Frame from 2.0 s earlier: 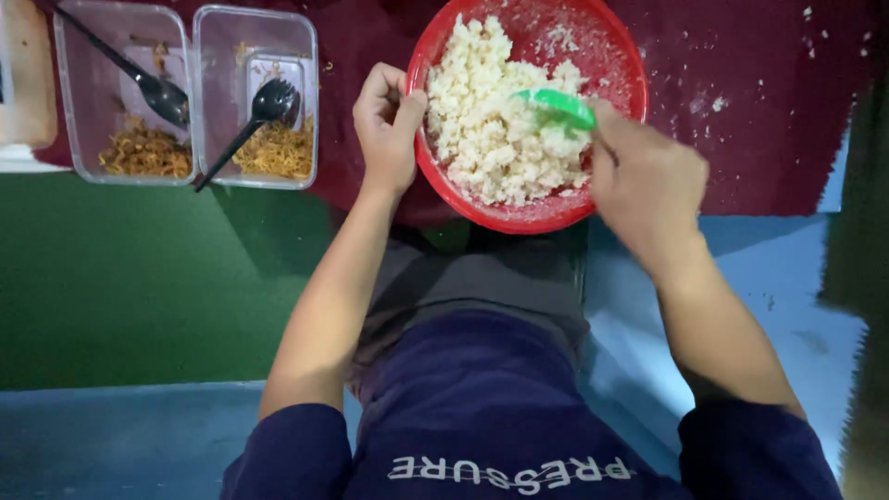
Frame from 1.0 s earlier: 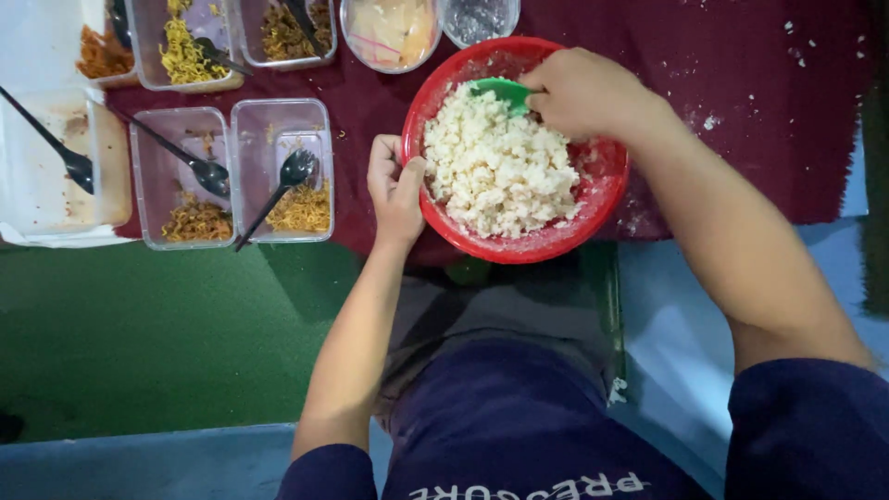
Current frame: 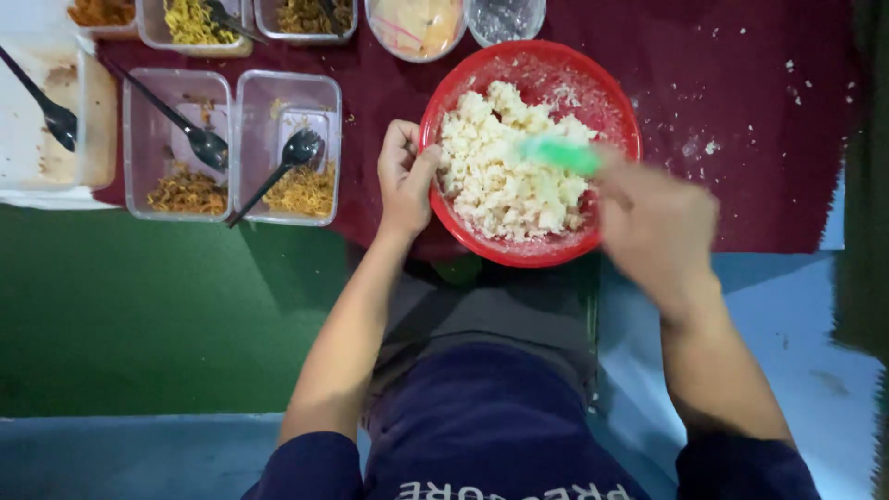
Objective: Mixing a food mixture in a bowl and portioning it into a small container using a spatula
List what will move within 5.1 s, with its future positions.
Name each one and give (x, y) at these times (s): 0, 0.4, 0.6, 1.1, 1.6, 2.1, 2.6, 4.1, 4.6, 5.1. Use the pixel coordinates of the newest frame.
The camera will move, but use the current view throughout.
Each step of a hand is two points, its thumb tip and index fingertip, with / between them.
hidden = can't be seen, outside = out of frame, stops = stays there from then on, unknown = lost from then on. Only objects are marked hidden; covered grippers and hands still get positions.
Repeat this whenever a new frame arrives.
green plastic spatula: (569, 156) (544, 166) (571, 153) (584, 157) (577, 159) (552, 120) (540, 104) (567, 158) (571, 162) (566, 169)
right hand: (606, 192)/(596, 183) (578, 195)/(568, 176) (608, 182)/(597, 169) (627, 192)/(613, 150) (607, 190)/(599, 175) (589, 153)/(580, 133) (586, 138)/(569, 95) (594, 186)/(590, 156) (606, 197)/(597, 155) (596, 204)/(593, 169)

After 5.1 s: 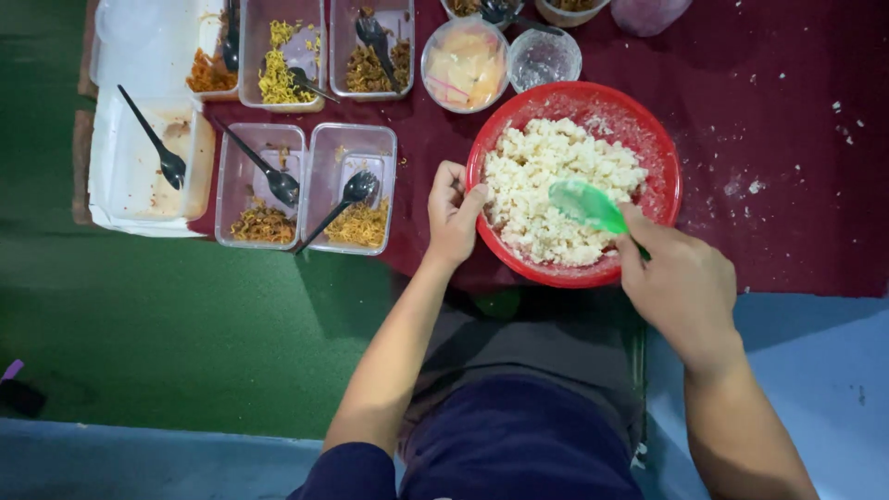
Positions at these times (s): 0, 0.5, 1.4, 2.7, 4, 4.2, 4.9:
red bowl of white mixture: (572, 185) (571, 184) (569, 181) (568, 183) (572, 210) (566, 226) (563, 223)
green plastic spatula: (597, 207) (588, 213) (611, 170) (610, 172) (575, 151) (604, 144) (586, 167)
left hand: (482, 184)/(469, 192) (481, 185)/(468, 192) (478, 185)/(466, 187) (479, 182)/(466, 187) (481, 174)/(471, 196) (484, 162)/(467, 186) (467, 180)/(470, 200)
right hand: (627, 240)/(624, 207) (617, 248)/(608, 209) (639, 207)/(631, 175) (635, 207)/(636, 178) (611, 161)/(605, 143) (650, 167)/(631, 133) (618, 175)/(620, 182)

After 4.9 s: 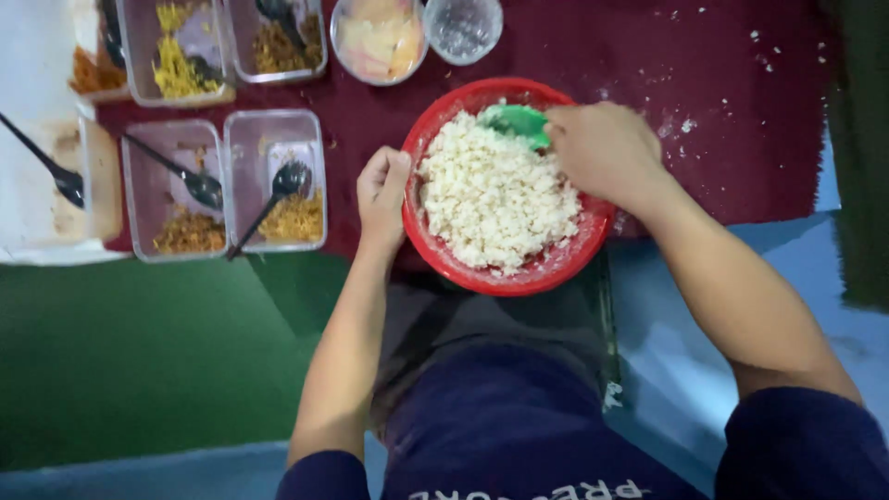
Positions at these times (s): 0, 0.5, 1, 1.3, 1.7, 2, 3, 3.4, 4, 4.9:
green plastic spatula: (522, 124) (528, 146) (535, 135) (536, 141) (535, 150) (517, 132) (550, 168) (517, 157) (533, 186) (535, 188)
left hand: (402, 153)/(410, 174) (403, 159)/(412, 175) (408, 172)/(404, 190) stops
right hand: (555, 129)/(558, 136) (566, 161)/(551, 145) (580, 169)/(572, 156) (566, 149)/(569, 159) (578, 165)/(552, 141) (555, 150)/(540, 116) (588, 167)/(568, 160) (563, 179)/(535, 143) (585, 192)/(551, 178) (575, 210)/(556, 181)

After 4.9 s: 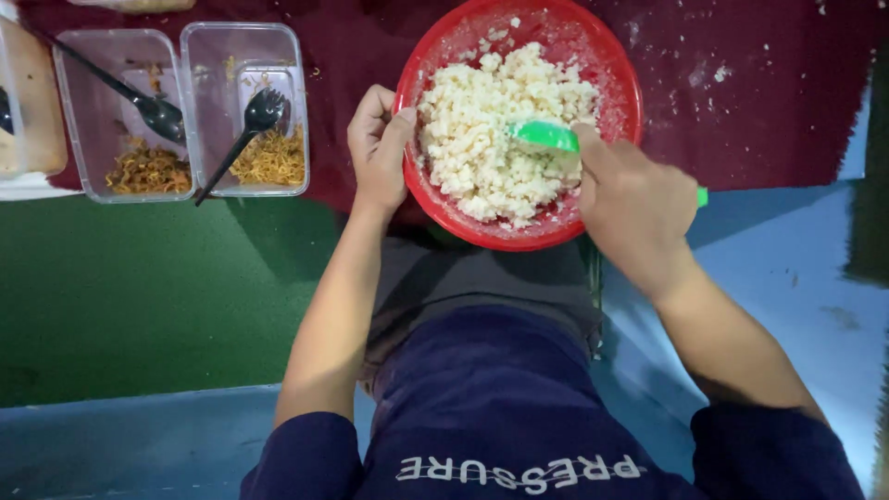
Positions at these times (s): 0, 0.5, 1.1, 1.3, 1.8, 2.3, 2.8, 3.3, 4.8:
green plastic spatula: (553, 136) (559, 136) (549, 140) (566, 131) (556, 128) (572, 102) (527, 97) (594, 57) (589, 95)
right hand: (596, 165)/(579, 128) (613, 155)/(582, 127) (600, 162)/(575, 126) (630, 158)/(596, 117) (606, 155)/(584, 115) (636, 123)/(598, 88) (573, 110)/(549, 80) (627, 96)/(621, 51) (605, 133)/(605, 92)

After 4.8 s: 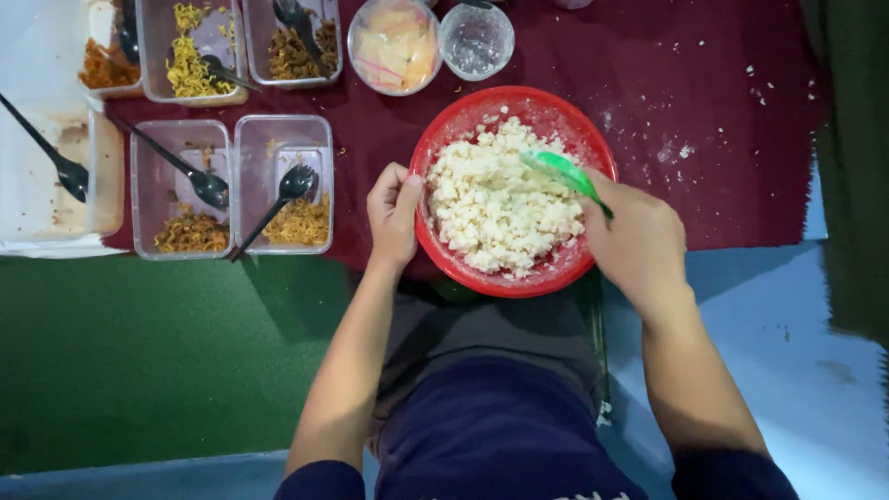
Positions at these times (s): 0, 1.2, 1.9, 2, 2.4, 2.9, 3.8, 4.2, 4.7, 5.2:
red bowl of white mixture: (513, 190) (641, 116) (643, 124) stops
green plastic spatula: (569, 174) (712, 87) (666, 130) (676, 120) (666, 135) (661, 136) (684, 125) (684, 130) (660, 150) (617, 160)
small clear round plastic cup: (475, 42) (475, 42) (475, 42) (475, 42) (475, 42) (475, 42) (475, 42) (478, 54) (477, 173) (503, 191)
left hand: (415, 177)/(418, 193) (559, 114)/(551, 129) (578, 183)/(553, 162) (576, 197)/(545, 146) (601, 309)/(608, 231) (568, 234)/(568, 199) (503, 160)/(503, 151) (462, 94)/(471, 87) (468, 220)/(458, 175) (522, 226)/(506, 146)
right hand: (585, 204)/(583, 172) (740, 116)/(731, 105) (688, 157)/(689, 142) (696, 154)/(701, 131) (683, 165)/(690, 143) (673, 173)/(684, 144) (680, 166)/(713, 147) (696, 174)/(704, 172) (684, 193)/(694, 152) (640, 212)/(646, 164)

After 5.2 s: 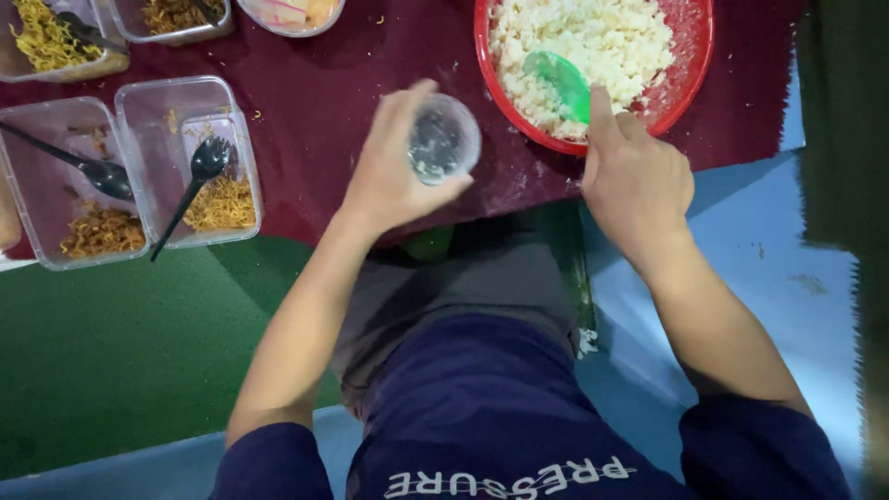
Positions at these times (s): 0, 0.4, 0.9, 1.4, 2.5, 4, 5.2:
green plastic spatula: (565, 86) (557, 90) (571, 91) (466, 124) (432, 142) (548, 72) (431, 119)
small clear round plastic cup: (439, 140) (480, 144) (474, 149) (409, 162) (392, 151) (404, 121) (382, 130)
left hand: (465, 179)/(431, 86) (504, 185)/(482, 79) (497, 189)/(478, 84) (447, 197)/(378, 108) (443, 195)/(365, 109) (435, 174)/(366, 79) (429, 181)/(352, 90)
right hand: (596, 144)/(599, 87) (594, 129)/(586, 95) (601, 115)/(596, 104) (508, 161)/(494, 115) (472, 196)/(458, 146) (584, 109)/(573, 78) (467, 155)/(456, 119)

